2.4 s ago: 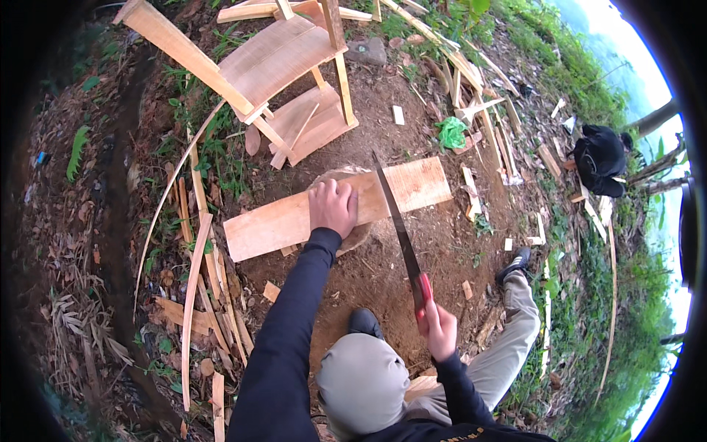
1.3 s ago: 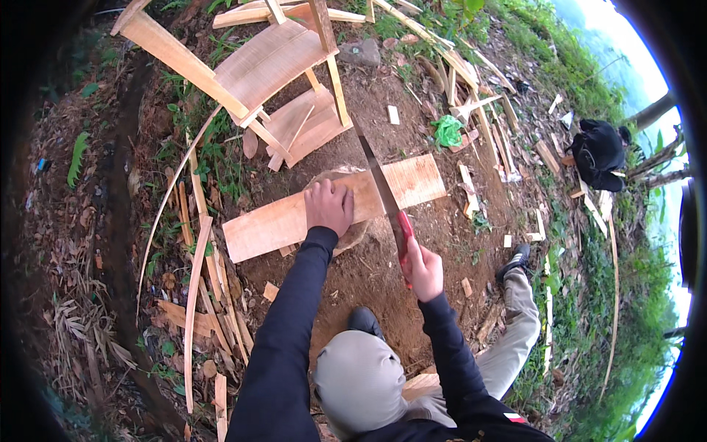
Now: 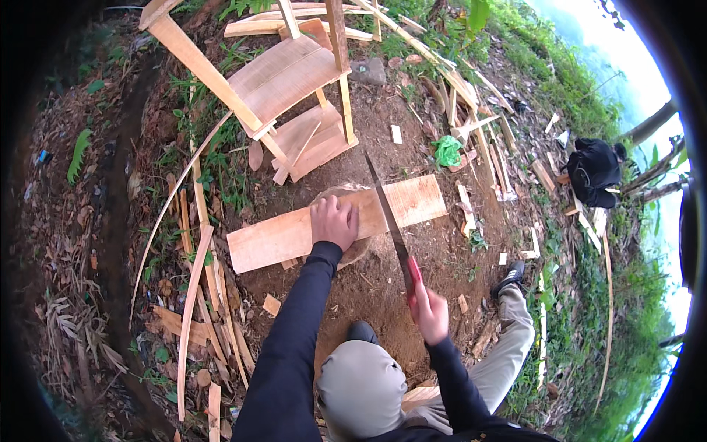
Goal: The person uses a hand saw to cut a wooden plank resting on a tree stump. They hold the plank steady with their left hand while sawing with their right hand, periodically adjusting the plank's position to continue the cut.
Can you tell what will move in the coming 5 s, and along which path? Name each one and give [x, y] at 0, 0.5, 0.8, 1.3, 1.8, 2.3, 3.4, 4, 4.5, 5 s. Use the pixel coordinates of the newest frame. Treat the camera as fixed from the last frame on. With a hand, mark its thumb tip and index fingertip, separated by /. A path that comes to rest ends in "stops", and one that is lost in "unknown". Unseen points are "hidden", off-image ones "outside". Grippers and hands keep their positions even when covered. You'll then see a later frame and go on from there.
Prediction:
hand saw with red handle: [400, 245] [405, 255] [396, 239] [407, 259] [401, 238] [394, 226] [392, 227] [395, 262] [399, 256] [391, 224]
right hand: [419, 283]/[412, 305] [425, 295]/[416, 316] [414, 271]/[407, 293] [427, 299]/[418, 320] [420, 276]/[411, 296] [411, 256]/[405, 280] [403, 262]/[401, 278] [409, 306]/[402, 313] [412, 300]/[405, 310] [402, 260]/[397, 274]

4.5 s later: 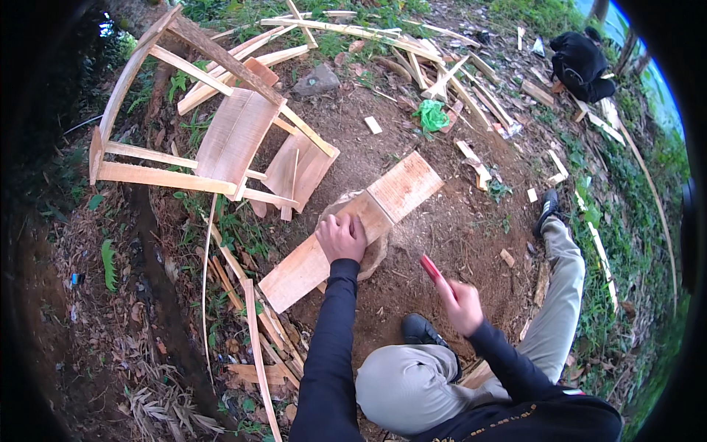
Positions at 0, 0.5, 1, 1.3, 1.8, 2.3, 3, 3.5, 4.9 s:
hand saw with red handle: [412, 245] [392, 219] [393, 221] [398, 225] [392, 220] [405, 235] [394, 213] [401, 230] [428, 259]
right hand: [439, 283]/[439, 294] [415, 249]/[418, 262] [414, 251]/[417, 263] [422, 256]/[427, 270] [416, 250]/[421, 264] [437, 270]/[439, 286] [420, 243]/[427, 262] [433, 266]/[435, 283] [455, 298]/[458, 315]

